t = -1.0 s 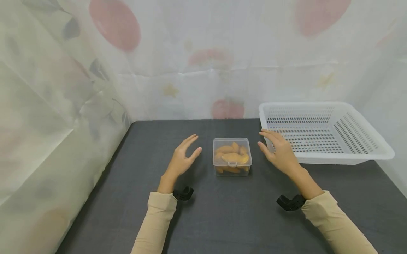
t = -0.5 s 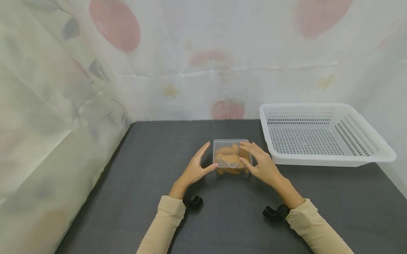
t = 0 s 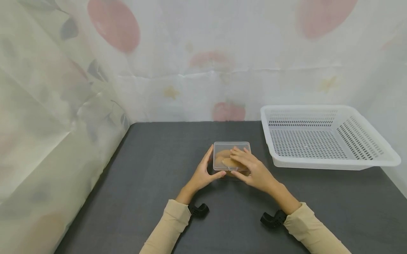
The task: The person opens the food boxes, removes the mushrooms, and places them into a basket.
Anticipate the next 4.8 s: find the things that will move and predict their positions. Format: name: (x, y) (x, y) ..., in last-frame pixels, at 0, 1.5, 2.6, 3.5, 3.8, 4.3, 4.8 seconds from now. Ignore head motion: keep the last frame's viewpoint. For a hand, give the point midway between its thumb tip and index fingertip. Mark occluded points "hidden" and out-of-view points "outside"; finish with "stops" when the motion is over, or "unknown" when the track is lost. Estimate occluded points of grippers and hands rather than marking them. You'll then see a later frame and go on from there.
right hand: (227, 166) (223, 167) (223, 165) (225, 154) (229, 152) (239, 163) (239, 170)

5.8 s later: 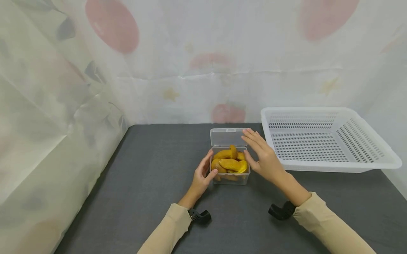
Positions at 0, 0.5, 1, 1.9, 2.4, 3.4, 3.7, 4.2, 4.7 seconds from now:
right hand: (239, 144) (238, 138) (236, 132) (234, 128) (237, 136) (228, 151) (227, 152) (228, 150) (234, 146)

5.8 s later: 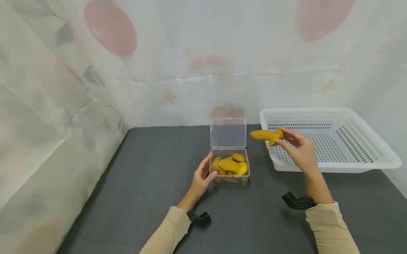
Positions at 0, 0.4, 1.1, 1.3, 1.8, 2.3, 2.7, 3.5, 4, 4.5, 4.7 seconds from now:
yellow long-stemmed mushroom: (268, 135) (280, 133) (286, 154) stops
right hand: (274, 136) (289, 134) (291, 134) (285, 136) (271, 143) (247, 156) (235, 161) (225, 164) stops

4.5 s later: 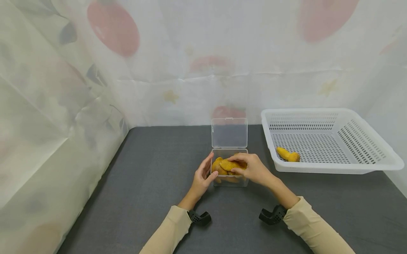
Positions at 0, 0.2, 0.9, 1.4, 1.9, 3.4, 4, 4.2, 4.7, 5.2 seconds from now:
yellow wide-capped mushroom: (233, 166) (233, 166) (236, 161) (242, 160) (256, 158) (290, 160) stops
left hand: (211, 164) (211, 163) (211, 163) (209, 155) stops
right hand: (225, 166) (225, 166) (229, 160) (235, 158) (249, 156) (296, 145) (288, 149) (281, 151) (261, 159) (241, 162)

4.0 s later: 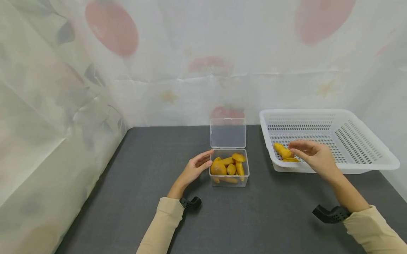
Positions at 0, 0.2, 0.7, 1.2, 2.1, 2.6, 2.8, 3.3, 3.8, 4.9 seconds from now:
yellow round-capped mushroom: (218, 169) (218, 169) (218, 169) (218, 169) (218, 169) (218, 168) (218, 168) (218, 168) (219, 165) (237, 152)
right hand: (287, 149) (281, 151) (261, 159) (240, 162) (215, 165) (212, 166) (212, 167) (213, 168) (215, 162) (235, 150)

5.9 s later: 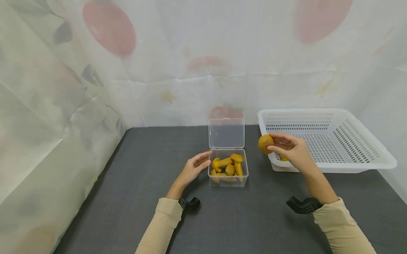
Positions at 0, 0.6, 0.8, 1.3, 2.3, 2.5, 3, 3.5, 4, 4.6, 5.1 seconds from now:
yellow round-capped mushroom: (266, 144) (283, 141) (285, 142) (278, 154) (278, 154) (278, 154) (278, 154) (278, 154) (278, 154) (278, 154) hidden
yellow slender mushroom: (238, 165) (238, 165) (238, 165) (238, 165) (238, 165) (238, 165) (238, 165) (238, 165) (237, 165) (238, 161) (247, 153)
right hand: (264, 143) (281, 140) (285, 141) (280, 143) (252, 155) (246, 156) (236, 159) (234, 158) (233, 159) (235, 152) (246, 145)

